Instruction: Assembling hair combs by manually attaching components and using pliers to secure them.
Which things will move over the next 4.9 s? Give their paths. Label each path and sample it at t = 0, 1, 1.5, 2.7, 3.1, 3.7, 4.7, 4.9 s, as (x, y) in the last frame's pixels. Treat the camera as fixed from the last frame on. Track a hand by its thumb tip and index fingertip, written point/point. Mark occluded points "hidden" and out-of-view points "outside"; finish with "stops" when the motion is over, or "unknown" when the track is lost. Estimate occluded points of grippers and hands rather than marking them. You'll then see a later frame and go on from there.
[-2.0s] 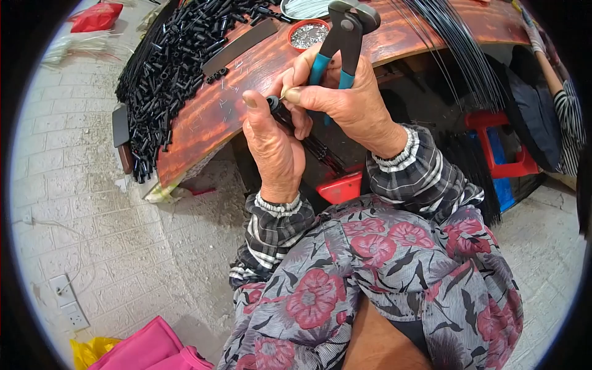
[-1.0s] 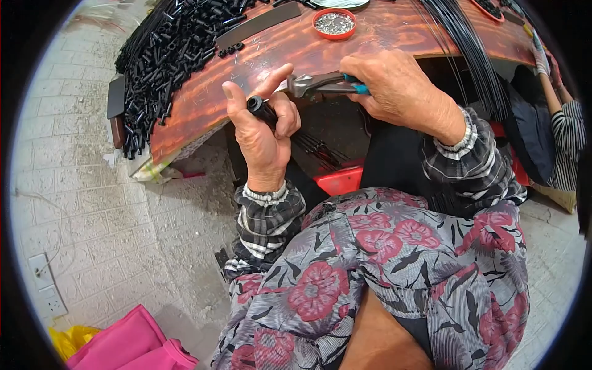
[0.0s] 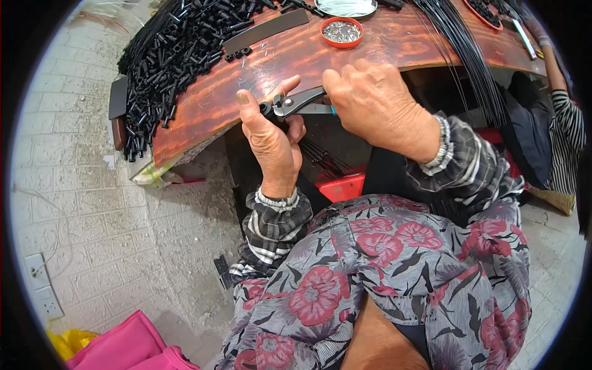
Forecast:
blue-handled pliers: (305, 98) (286, 97) (295, 46) (299, 55) stops
black rib bundle with round cap: (301, 141) (285, 135) (120, 192) hidden hidden hidden hidden hidden
bunch of thin black ribs: hidden hidden hidden outside outside outside (190, 68) (182, 80)
left hand: (243, 103)/(304, 94) (216, 100)/(286, 86) (60, 258)/(69, 214) (229, 175)/(228, 173) (238, 155)/(238, 148) (349, 76)/(331, 64) (212, 87)/(222, 58) (195, 96)/(189, 65)
right hand: (352, 100)/(354, 97) (331, 102)/(337, 91) (310, 73)/(311, 60) (450, 13)/(452, 16) outside unknown

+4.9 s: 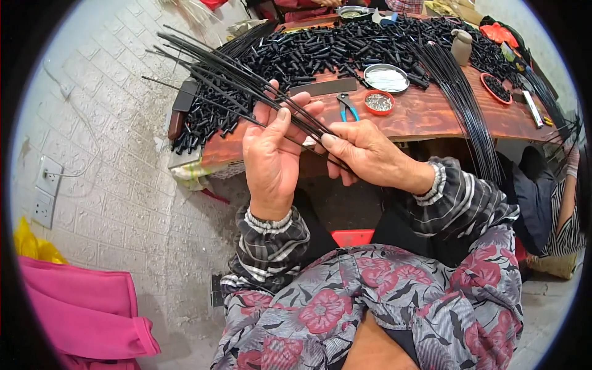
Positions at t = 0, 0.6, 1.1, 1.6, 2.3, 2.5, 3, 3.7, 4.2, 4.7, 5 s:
bunch of thin black ribs: (278, 102) (240, 105) (220, 153) (248, 131) (260, 133) (269, 109) (266, 104) (250, 143) (256, 151) (267, 143) (273, 133)
single thin black rib: hidden hidden hidden (222, 145) (236, 155) (196, 172) (205, 225) (236, 177) hidden hidden hidden
left hand: (284, 115)/(283, 94) (263, 121)/(270, 112) (228, 131)/(232, 113) (238, 127)/(249, 109) (245, 139)/(265, 132) (223, 174)/(240, 177) (213, 242)/(210, 249) (232, 162)/(241, 150) (258, 144)/(265, 126) (270, 130)/(277, 109) (279, 124)/(288, 106)
right hand: (331, 142)/(328, 158) (323, 121)/(326, 131) (385, 41)/(368, 50) (287, 154)/(291, 153) (288, 162)/(294, 177) (290, 142)/(296, 155) (279, 127)/(287, 141) (273, 164)/(281, 172) (294, 181)/(300, 172) (300, 181)/(291, 182) (307, 166)/(299, 174)

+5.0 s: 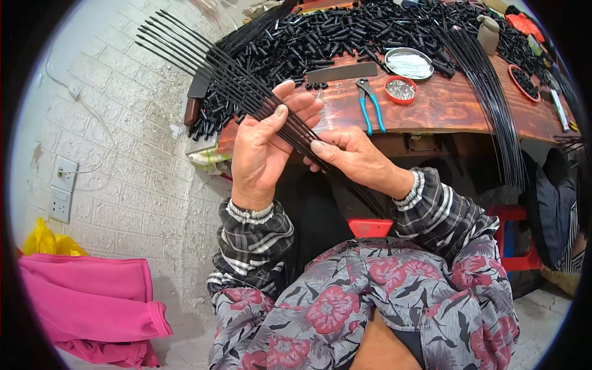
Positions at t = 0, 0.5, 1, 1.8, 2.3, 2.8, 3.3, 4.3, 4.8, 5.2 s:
bunch of thin black ribs: (282, 122) (305, 121) (302, 39) (324, 113) (333, 120) (343, 99) (345, 100) (337, 99) stops
left hand: (287, 114)/(298, 93) (312, 100)/(325, 84) (310, 21)/(328, 14) (294, 121)/(304, 110) (324, 80)/(336, 65) (333, 70)/(345, 70) (329, 71)/(340, 65) (331, 66)/(343, 62) stops
right hand: (319, 156)/(312, 164) (326, 174)/(308, 179) (327, 98)/(333, 96) (348, 175)/(355, 176) (356, 178)/(362, 179) (363, 182)/(369, 174) (422, 78)/(420, 73) (423, 69)/(418, 67) (377, 65)/(349, 54) (377, 66)/(341, 53)

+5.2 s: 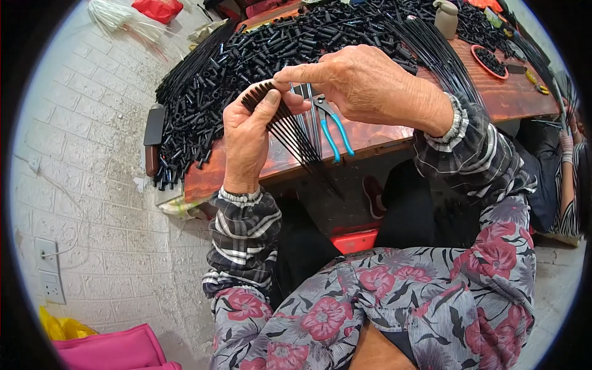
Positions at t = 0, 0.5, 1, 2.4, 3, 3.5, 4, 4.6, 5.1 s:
bunch of thin black ribs: (294, 137) (296, 135) (298, 134) (304, 132) (306, 131) (303, 134) (296, 127) (296, 187) (310, 185)
thin silver wire: hidden hidden hidden hidden hidden hidden hidden (299, 195) (296, 273)
left hand: (279, 97)/(294, 93) (283, 97)/(298, 93) (294, 96)/(306, 88) (308, 94)/(315, 89) (311, 92)/(318, 89) (301, 97)/(309, 89) (287, 105)/(301, 78) (323, 143)/(321, 112) (321, 141)/(316, 115)
right hand: (332, 89)/(289, 82) (335, 91)/(289, 84) (333, 80)/(295, 77) (328, 72)/(307, 78) (310, 51)/(303, 54) (293, 81)/(260, 46) (298, 167)/(302, 158) (304, 203)/(300, 188) (344, 159)/(344, 148)

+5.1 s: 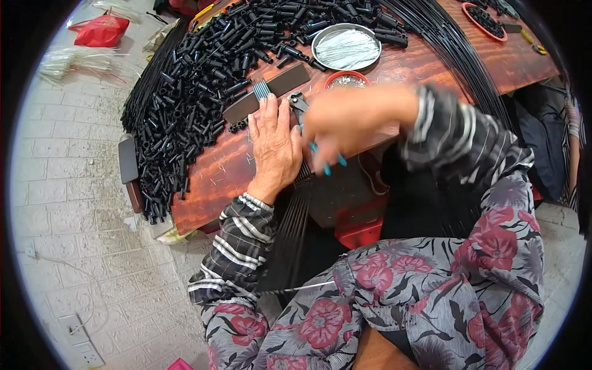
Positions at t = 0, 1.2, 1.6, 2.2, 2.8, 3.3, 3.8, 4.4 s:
thin silver wire: (303, 288) (279, 343) (283, 343) (199, 203) (268, 334) (247, 316) (214, 237) (253, 320)
right hand: (333, 158)/(331, 143) (291, 85)/(279, 84) (290, 82)/(278, 84) (296, 76)/(275, 85) (289, 81)/(270, 84) (296, 78)/(271, 86) stops

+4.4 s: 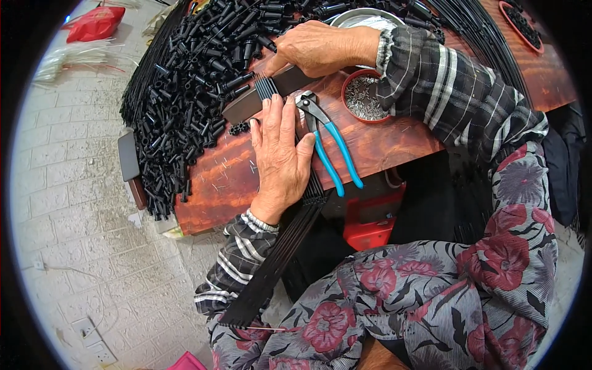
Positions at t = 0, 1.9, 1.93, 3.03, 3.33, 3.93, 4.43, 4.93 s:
thin silver wire: (257, 327) (287, 319) (287, 321) (263, 305) (257, 301) (256, 285) (256, 271) (269, 291)
right hand: (305, 69)/(278, 81) (295, 74)/(279, 76) (291, 78)/(281, 76) (308, 66)/(286, 70) (273, 81)/(267, 78) (292, 65)/(284, 69) (284, 71)/(284, 69) (291, 67)/(283, 70)

